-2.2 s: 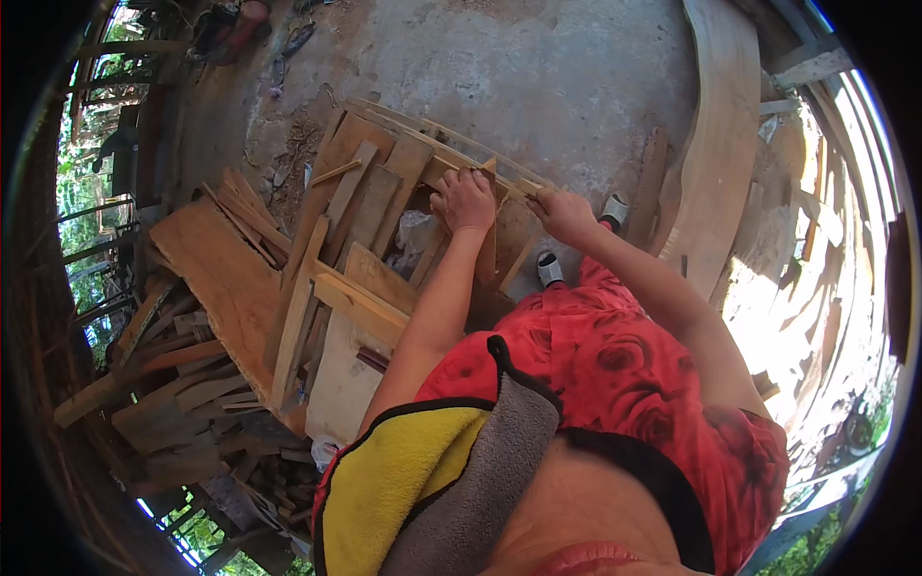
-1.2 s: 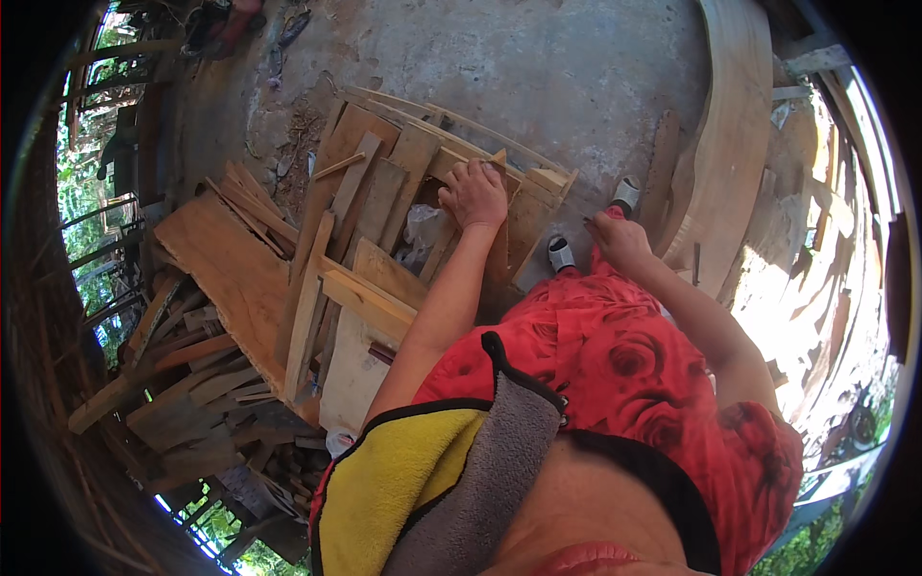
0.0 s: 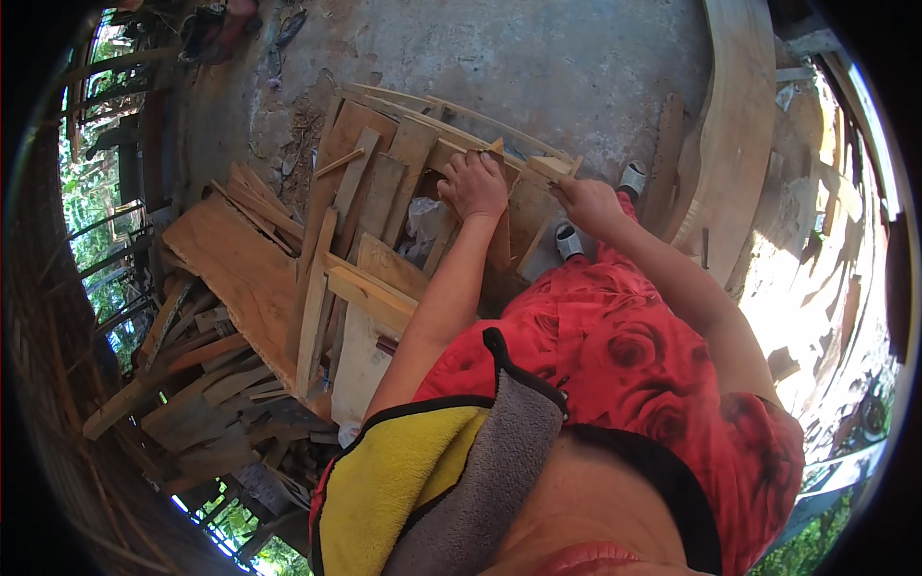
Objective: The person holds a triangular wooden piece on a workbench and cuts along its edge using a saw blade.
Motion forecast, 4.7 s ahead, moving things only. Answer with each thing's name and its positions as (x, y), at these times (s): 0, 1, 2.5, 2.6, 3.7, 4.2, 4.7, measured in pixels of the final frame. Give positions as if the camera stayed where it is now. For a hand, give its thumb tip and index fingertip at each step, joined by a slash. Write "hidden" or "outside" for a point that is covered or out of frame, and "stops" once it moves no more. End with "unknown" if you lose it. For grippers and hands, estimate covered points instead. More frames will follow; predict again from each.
triangular wooden piece: (501, 226) (503, 227) (501, 230) (502, 230) (503, 226) (500, 214) (490, 184)
long metal saw blade: (514, 166) (491, 145) (522, 172) (531, 178) (498, 155) (679, 207) (707, 219)
left hand: (484, 158)/(473, 157) (488, 158)/(476, 155) (484, 159)/(473, 158) (484, 159)/(473, 158) (485, 157)/(474, 156) (487, 155)/(468, 143) (521, 225)/(479, 185)
right hand: (554, 191)/(565, 191) (537, 177)/(547, 178) (554, 197)/(562, 195) (566, 204)/(573, 201) (545, 188)/(557, 187) (688, 251)/(689, 251) (707, 254)/(709, 260)

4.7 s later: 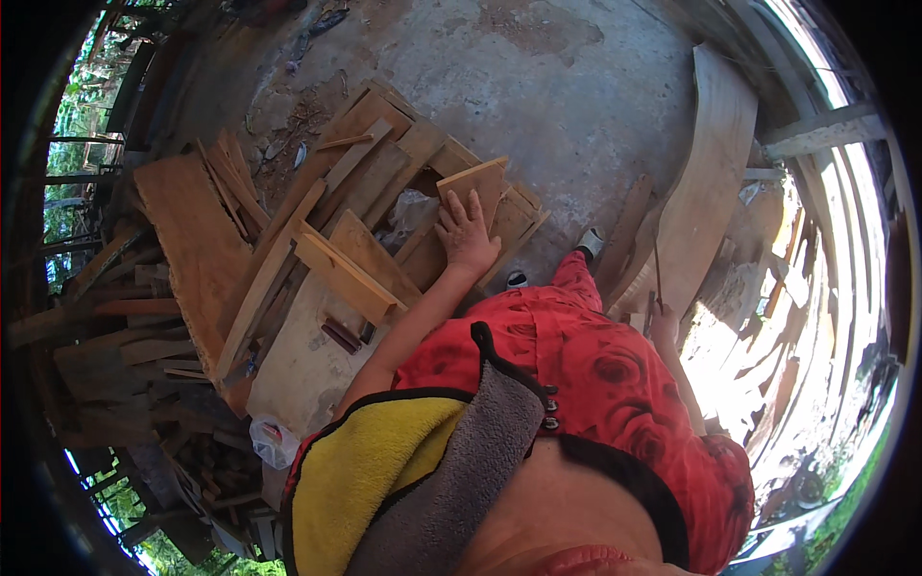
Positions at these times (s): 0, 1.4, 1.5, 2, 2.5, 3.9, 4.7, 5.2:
triangular wooden piece: (480, 194) (432, 230) (438, 233) (468, 248) (482, 233) (475, 198) (482, 184) (483, 182)
long metal saw blade: (658, 274) (610, 202) (599, 179) (482, 121) (525, 125) (515, 144) (497, 169) (498, 169)
left hand: (496, 239)/(470, 192) (408, 277)/(421, 234) (411, 280)/(425, 235) (435, 287)/(455, 248) (398, 257)/(445, 235) (496, 211)/(459, 178) (498, 195)/(469, 166) (498, 194)/(471, 164)
right hand: (655, 303)/(655, 311) (616, 244)/(616, 255) (606, 225)/(603, 237) (514, 173)/(494, 178) (536, 165)/(524, 180) (544, 190)/(549, 204) (526, 204)/(540, 212) (528, 206)/(539, 211)

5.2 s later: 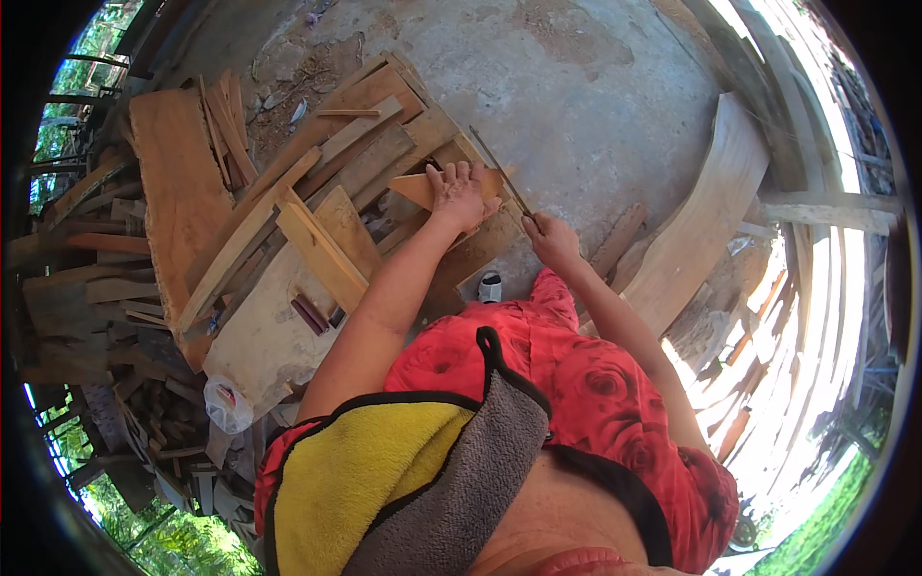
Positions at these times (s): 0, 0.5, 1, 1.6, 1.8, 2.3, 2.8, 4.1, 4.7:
long metal saw blade: (503, 176) (527, 216) (495, 173) (494, 170) (533, 231) (512, 193) (486, 163) stops
right hand: (525, 221)/(534, 227) (546, 255)/(555, 257) (521, 217)/(531, 223) (518, 213)/(528, 218) (550, 267)/(558, 270) (532, 234)/(540, 235) (512, 203)/(521, 208) (516, 216)/(525, 220) (514, 210)/(522, 216)

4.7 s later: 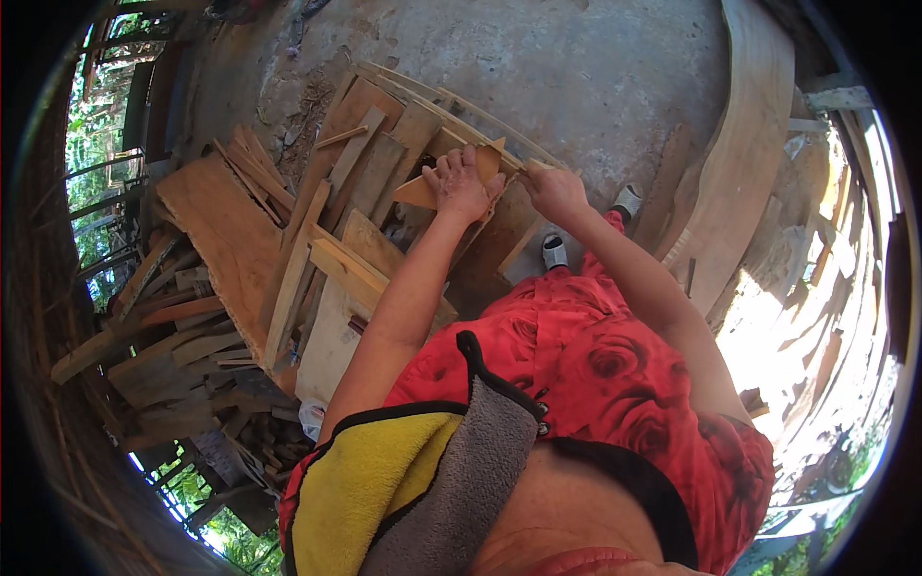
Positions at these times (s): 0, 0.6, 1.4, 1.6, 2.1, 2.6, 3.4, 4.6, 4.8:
triangular wooden piece: (483, 164) (485, 164) (483, 166) (481, 166) (481, 166) (484, 166) (425, 192) (468, 159) (447, 141)
long metal saw blade: (483, 145) (478, 139) (515, 169) (530, 186) (530, 185) (496, 153) (449, 121) (612, 194) (610, 191)
left hand: (501, 178)/(469, 148) (501, 178)/(471, 148) (502, 179)/(471, 149) (499, 180)/(469, 150) (499, 179)/(468, 149) (501, 179)/(469, 149) (495, 178)/(464, 147) (462, 190)/(454, 160) (438, 177)/(430, 153)
right hand: (526, 180)/(539, 183) (516, 173)/(530, 175) (549, 203)/(560, 207) (562, 218)/(573, 221) (560, 216)/(571, 218) (534, 189)/(546, 191) (489, 161)/(504, 164) (630, 248)/(635, 252) (628, 249)/(633, 252)

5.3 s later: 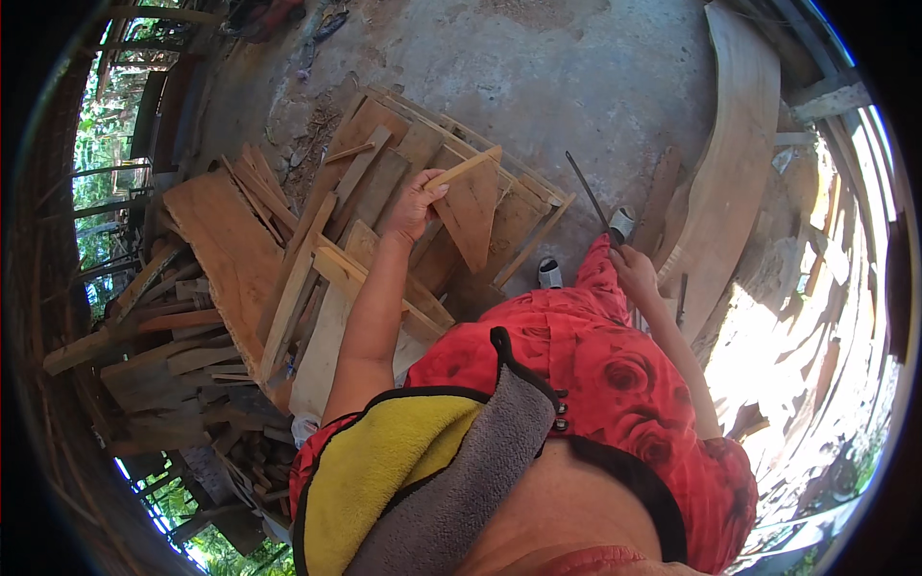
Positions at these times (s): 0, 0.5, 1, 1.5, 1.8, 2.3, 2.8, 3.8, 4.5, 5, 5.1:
triangular wooden piece: (470, 203) (480, 209) (486, 230) (487, 229) (488, 230) (493, 227) (492, 230) (490, 230) (499, 169) stops
long metal saw blade: (591, 199) (534, 174) (503, 168) (507, 175) (537, 206) (494, 169) (491, 163) (484, 156) (521, 186) (533, 206) (534, 207)
left hand: (444, 186)/(446, 175) (464, 183)/(448, 171) (483, 167)/(474, 165) (484, 166)/(474, 166) (482, 168)/(473, 168) (487, 167)/(475, 165) (485, 166)/(476, 167) stops
right hand: (612, 252)/(617, 257) (565, 224)/(577, 231) (533, 200)/(548, 205) (540, 208)/(553, 211) (567, 237)/(580, 239) (524, 196)/(535, 197) (520, 191)/(530, 191) (521, 185)/(531, 187) (554, 218)/(567, 220) (567, 236)/(579, 238) (568, 235)/(580, 238)

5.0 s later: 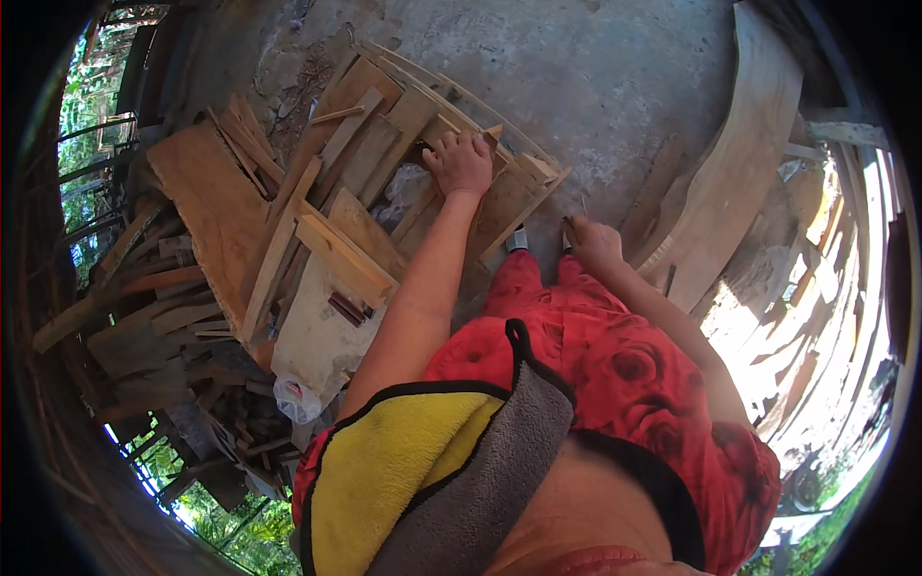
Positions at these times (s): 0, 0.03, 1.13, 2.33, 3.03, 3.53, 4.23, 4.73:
triangular wooden piece: (490, 144) (491, 145) (483, 210) stops
long metal saw blade: (530, 189) (531, 189) (480, 130) (489, 138) (491, 137) (532, 188) stops
right hand: (562, 223)/(575, 226) (563, 223)/(576, 226) (517, 165)/(526, 167) (525, 175)/(536, 179) (525, 174)/(535, 176) (559, 217)/(570, 223) stops

